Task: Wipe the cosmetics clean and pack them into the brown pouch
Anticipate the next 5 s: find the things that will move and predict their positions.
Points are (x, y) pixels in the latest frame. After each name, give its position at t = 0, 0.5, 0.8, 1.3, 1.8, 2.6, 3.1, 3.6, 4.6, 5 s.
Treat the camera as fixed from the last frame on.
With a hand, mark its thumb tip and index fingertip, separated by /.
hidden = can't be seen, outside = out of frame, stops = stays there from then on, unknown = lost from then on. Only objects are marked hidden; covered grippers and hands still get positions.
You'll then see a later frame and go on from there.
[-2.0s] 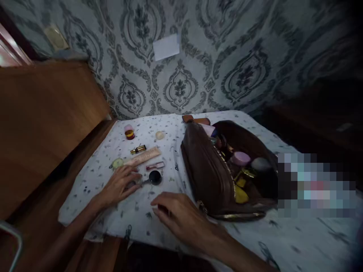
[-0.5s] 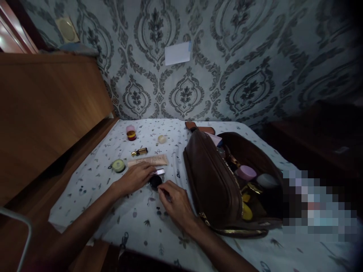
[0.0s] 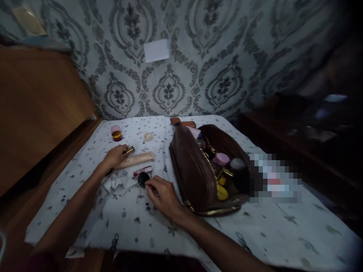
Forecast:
small gold and black bottle: (128, 150) (143, 180) (150, 174) (150, 193) (137, 191) (154, 169) (143, 182) (146, 184) (145, 190) (145, 188)
white wipe: (117, 183) (117, 183) (117, 183) (139, 180) (129, 176) (146, 174) (140, 167) (138, 175) (117, 186) (124, 171)
left hand: (129, 152)/(129, 152) (140, 179)/(141, 172) (131, 177)/(129, 172) (132, 177)/(136, 172) (135, 163)/(133, 175) (147, 192)/(149, 175) (146, 191)/(144, 168) (142, 190)/(143, 183) (120, 171)/(120, 178) (133, 186)/(140, 172)
right hand: (148, 187)/(144, 189) (145, 181)/(144, 173) (155, 175)/(152, 174) (146, 185)/(144, 186) (140, 199)/(135, 189) (153, 175)/(151, 177) (143, 188)/(142, 186) (149, 180)/(144, 182) (141, 193)/(140, 188) (137, 197)/(141, 196)

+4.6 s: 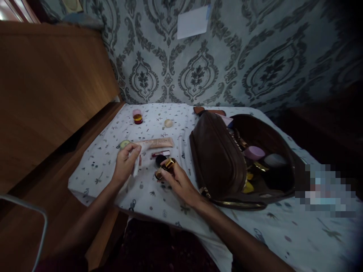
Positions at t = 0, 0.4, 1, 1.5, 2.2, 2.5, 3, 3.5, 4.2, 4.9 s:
small gold and black bottle: (166, 168) (166, 166) (162, 163) (164, 163) (163, 163) (159, 164) (163, 168) (181, 173) (345, 163) (338, 164)
white wipe: (137, 162) (145, 149) (147, 152) stops
left hand: (143, 148)/(142, 155) (155, 162)/(162, 152) (156, 162)/(155, 161) (153, 158)/(153, 160) (156, 161)/(154, 162) (154, 163)/(154, 152) (156, 164)/(155, 163) (167, 167)/(170, 159) (216, 182)/(250, 172) (212, 182)/(245, 174)
right hand: (161, 170)/(160, 166) (157, 172)/(161, 174) (166, 161)/(164, 168) (164, 166)/(165, 163) (163, 165)/(165, 164) (164, 162)/(164, 168) (166, 162)/(166, 172) (197, 186)/(192, 174) (343, 172)/outside (330, 170)/(350, 159)

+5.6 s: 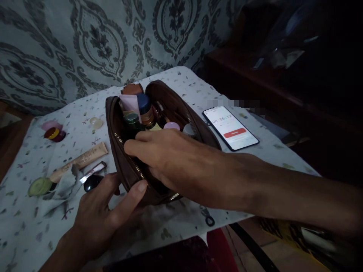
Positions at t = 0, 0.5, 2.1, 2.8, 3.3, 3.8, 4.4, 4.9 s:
white wipe: (61, 192) (61, 192) (61, 192) (61, 192) (61, 192) (61, 192) (61, 192) (45, 209)
small pale yellow cream jar: (96, 123) (96, 123) (96, 123) (96, 123) (96, 123) (94, 126) (85, 190) (87, 192)
left hand: (135, 195)/(144, 178) (132, 199)/(144, 181) (132, 200)/(144, 181) (85, 203)/(93, 195) (76, 160)/(80, 149) (91, 130)/(93, 122) (58, 216)/(57, 189) (37, 210)/(47, 209)
right hand: (148, 163)/(138, 174) (143, 165)/(144, 176) (190, 200)/(177, 207) (193, 205)/(168, 195) (92, 243)/(88, 252) (77, 200)/(78, 198) (58, 220)/(72, 199) (64, 223)/(74, 196)

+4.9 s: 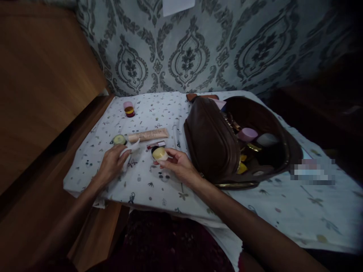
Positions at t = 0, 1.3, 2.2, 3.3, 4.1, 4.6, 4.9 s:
white wipe: (130, 153) (149, 181) (145, 178) (148, 182) (146, 181) stops
left hand: (130, 151)/(130, 154) (158, 162)/(159, 155) (153, 153)/(153, 162) (161, 167)/(158, 153) (158, 163)/(157, 151) stops
right hand: (157, 162)/(157, 152) (157, 166)/(161, 161) (158, 166)/(157, 158) (160, 166)/(158, 158) (158, 166)/(159, 155) (157, 165)/(157, 155) (163, 155)/(157, 159)

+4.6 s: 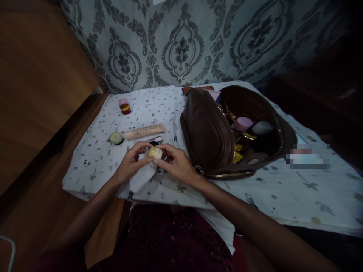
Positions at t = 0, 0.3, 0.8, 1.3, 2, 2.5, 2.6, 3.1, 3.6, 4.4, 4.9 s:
white wipe: (142, 176) (141, 176) (141, 176) (139, 160) (151, 152) (147, 172) (145, 161) (144, 176) (143, 176) (147, 159) (141, 151)
small pale yellow cream jar: (155, 153) (155, 155) (153, 152) (153, 154) (151, 156) (151, 158) (150, 158) (151, 157) (150, 161) (158, 160) (164, 168)
left hand: (153, 158)/(153, 146) (153, 160)/(155, 147) (153, 158)/(154, 146) (137, 143)/(138, 140) (155, 164)/(154, 144) (161, 168)/(153, 149) (157, 168)/(152, 150) (154, 156)/(152, 153) (148, 147)/(148, 156) (154, 157)/(151, 151) (144, 146)/(142, 142)
right hand: (153, 160)/(153, 150) (158, 149)/(153, 154) (156, 154)/(155, 154) (153, 158)/(154, 150) (155, 158)/(156, 145) (153, 158)/(155, 151) (154, 159)/(154, 153) (151, 164)/(156, 150) (152, 167)/(147, 156) (155, 166)/(149, 157) (160, 178)/(163, 162)

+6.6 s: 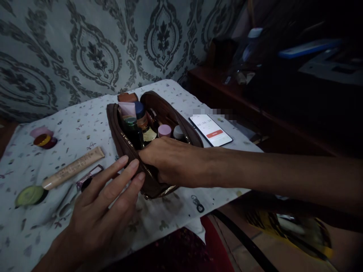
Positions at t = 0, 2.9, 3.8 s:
left hand: (132, 189)/(145, 178) (29, 138)/(21, 133) (63, 149)/(68, 142)
right hand: (154, 166)/(152, 174) (82, 216)/(71, 222) (92, 210)/(82, 210)

